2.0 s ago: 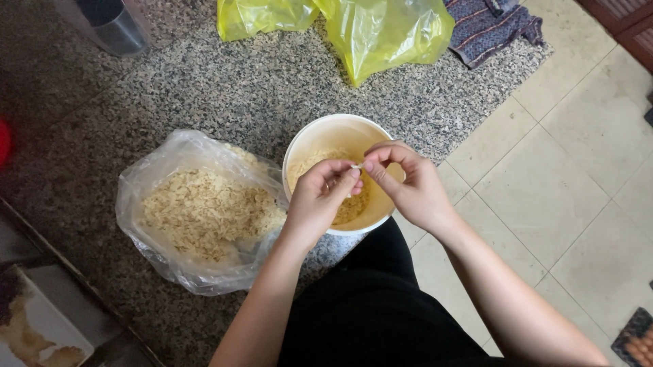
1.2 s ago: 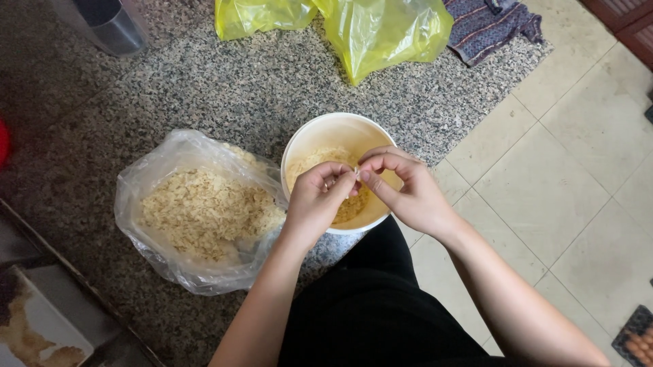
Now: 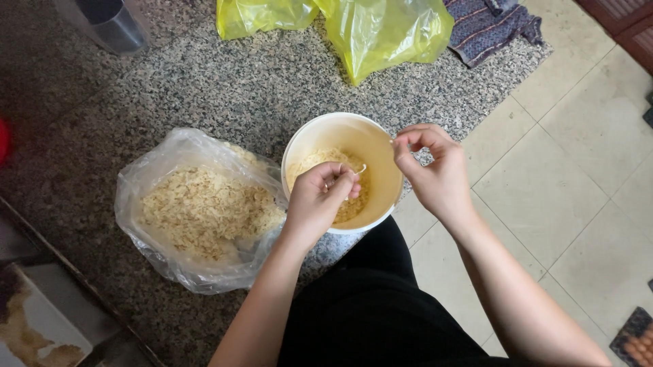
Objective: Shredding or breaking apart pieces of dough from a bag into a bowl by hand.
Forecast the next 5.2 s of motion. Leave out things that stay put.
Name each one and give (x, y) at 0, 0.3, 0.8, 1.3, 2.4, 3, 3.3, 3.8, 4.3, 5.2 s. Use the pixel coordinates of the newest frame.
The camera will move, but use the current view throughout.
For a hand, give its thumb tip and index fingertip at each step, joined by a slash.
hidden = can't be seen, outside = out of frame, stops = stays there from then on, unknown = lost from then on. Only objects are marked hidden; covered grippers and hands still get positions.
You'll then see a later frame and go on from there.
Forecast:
small clump of pale dough shreds: (358, 170) (356, 173) (359, 169) (341, 184) (354, 163) (354, 162) (352, 165) (352, 165) (352, 167) (348, 172)
left hand: (350, 179)/(356, 179) (351, 177)/(357, 177) (348, 176)/(354, 173) (339, 162)/(349, 153) (345, 165)/(349, 162) (352, 171)/(355, 162) (350, 173)/(354, 171) (350, 173)/(354, 170) (351, 171)/(354, 171) (339, 171)/(351, 168)
right hand: (398, 144)/(396, 145) (367, 162)/(363, 161) (379, 152)/(379, 158) (367, 166)/(369, 160) (372, 167)/(370, 162) (364, 166)/(363, 160) (373, 161)/(372, 157) (357, 174)/(360, 164) (381, 160)/(384, 150) (362, 173)/(364, 165)

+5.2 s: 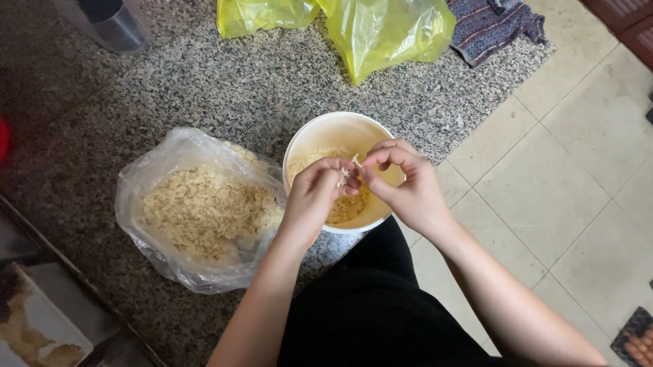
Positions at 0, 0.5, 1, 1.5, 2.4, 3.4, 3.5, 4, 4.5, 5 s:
small clump of pale dough shreds: (348, 171) (352, 171) (360, 170) (363, 177) (357, 171) (360, 172) (361, 172) (335, 179) (342, 173) (355, 164)
left hand: (339, 171)/(351, 167) (350, 168)/(355, 167) (357, 171)/(363, 179) (359, 176)/(366, 183) (355, 179)/(355, 176) (354, 181)/(354, 178) (355, 181)/(355, 178) (352, 177)/(354, 176) (335, 166)/(348, 150) (351, 174)/(353, 152)
right hand: (362, 173)/(364, 165) (360, 175)/(362, 169) (367, 166)/(363, 163) (367, 170)/(364, 170) (363, 173)/(361, 173) (369, 168)/(367, 165) (374, 166)/(373, 167) (383, 155)/(385, 157) (360, 174)/(359, 168) (361, 170)/(363, 169)

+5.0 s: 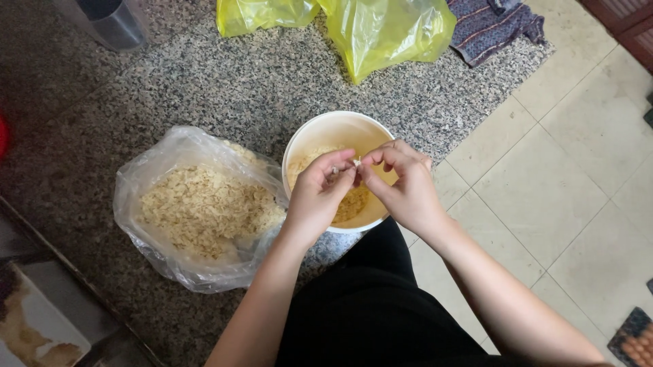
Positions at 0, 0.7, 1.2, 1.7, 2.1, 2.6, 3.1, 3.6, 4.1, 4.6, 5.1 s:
small clump of pale dough shreds: (355, 163) (357, 165) (360, 164) (359, 169) (354, 169) (345, 170) (341, 176) (350, 170) (357, 162) (357, 165) (357, 168)
left hand: (351, 173)/(352, 151) (351, 172)/(352, 155) (357, 167)/(355, 159) (352, 173)/(357, 173) (348, 168)/(353, 171) (339, 157)/(354, 153) (331, 153)/(351, 154) (346, 171)/(351, 147) (355, 168)/(356, 163) (355, 171)/(354, 167) (355, 174)/(355, 171)
right hand: (361, 169)/(363, 168) (369, 165)/(365, 159) (367, 165)/(368, 163) (367, 164)/(368, 164) (382, 146)/(380, 158) (372, 164)/(360, 158) (368, 162)/(375, 148) (357, 171)/(361, 168) (363, 167)/(365, 164) (369, 164)/(366, 159) (380, 158)/(381, 156)

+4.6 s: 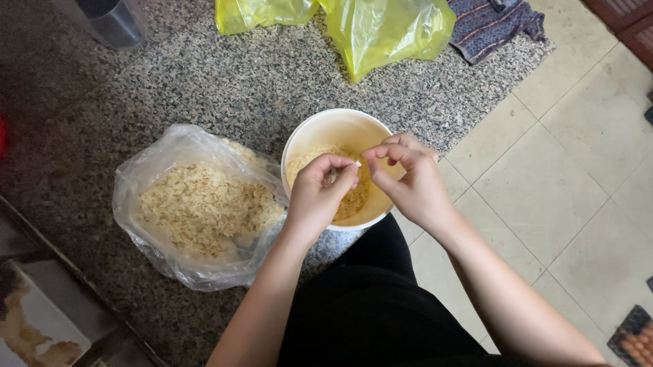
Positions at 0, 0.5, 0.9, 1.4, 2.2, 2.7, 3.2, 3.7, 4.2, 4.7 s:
small clump of pale dough shreds: (357, 164) (357, 167) (356, 165) (360, 165) (359, 166) (358, 165) (355, 166) (358, 165) (355, 170) (340, 176)
left hand: (355, 170)/(355, 166) (355, 174)/(356, 170) (354, 173)/(355, 169) (358, 173)/(358, 172) (355, 171)/(357, 171) (356, 170)/(355, 167) (355, 173)/(359, 174) (358, 173)/(359, 171) (349, 178)/(354, 179) (336, 153)/(343, 156)
right hand: (370, 164)/(367, 159) (380, 158)/(381, 155) (362, 169)/(361, 160) (373, 162)/(371, 161) (367, 160)/(370, 159) (365, 168)/(365, 165) (362, 170)/(363, 168) (363, 170)/(365, 169) (381, 156)/(382, 157) (364, 167)/(365, 158)

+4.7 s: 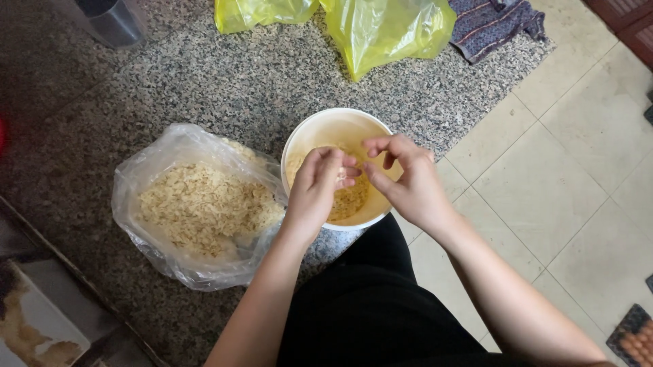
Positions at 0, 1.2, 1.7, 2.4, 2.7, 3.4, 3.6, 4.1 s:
small clump of pale dough shreds: (342, 174) (345, 169) (359, 162) (360, 161) (363, 164) (363, 158) (360, 161) (363, 168)
left hand: (338, 151)/(345, 154) (343, 177)/(348, 143) (358, 166)/(360, 161) (350, 163)/(356, 161) (358, 166)/(359, 164) (355, 161)/(354, 163) (359, 166)/(360, 164) (359, 173)/(360, 168)
right hand: (366, 165)/(367, 156) (353, 182)/(359, 177) (366, 166)/(367, 164) (371, 166)/(371, 162) stops

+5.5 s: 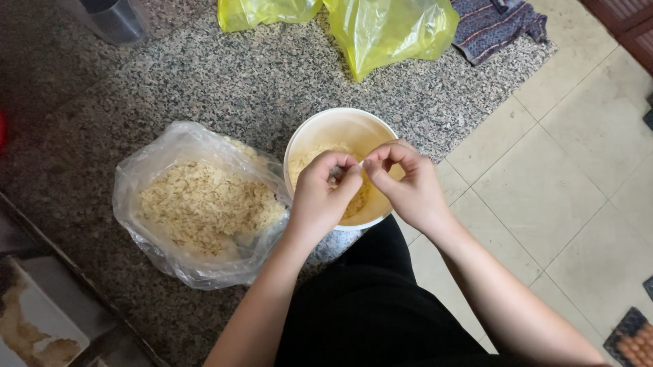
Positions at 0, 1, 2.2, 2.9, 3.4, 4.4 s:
small clump of pale dough shreds: (361, 163) (355, 167) (340, 165) (354, 157) stops
left hand: (358, 168)/(358, 165) (353, 168)/(355, 163) (338, 173)/(343, 134) (350, 164)/(349, 160) (349, 166)/(350, 163) (351, 161)/(344, 150)
right hand: (369, 165)/(368, 161) (380, 154)/(380, 151) (342, 179)/(348, 177) (359, 163)/(364, 151) (384, 150)/(385, 154) (367, 160)/(364, 158)

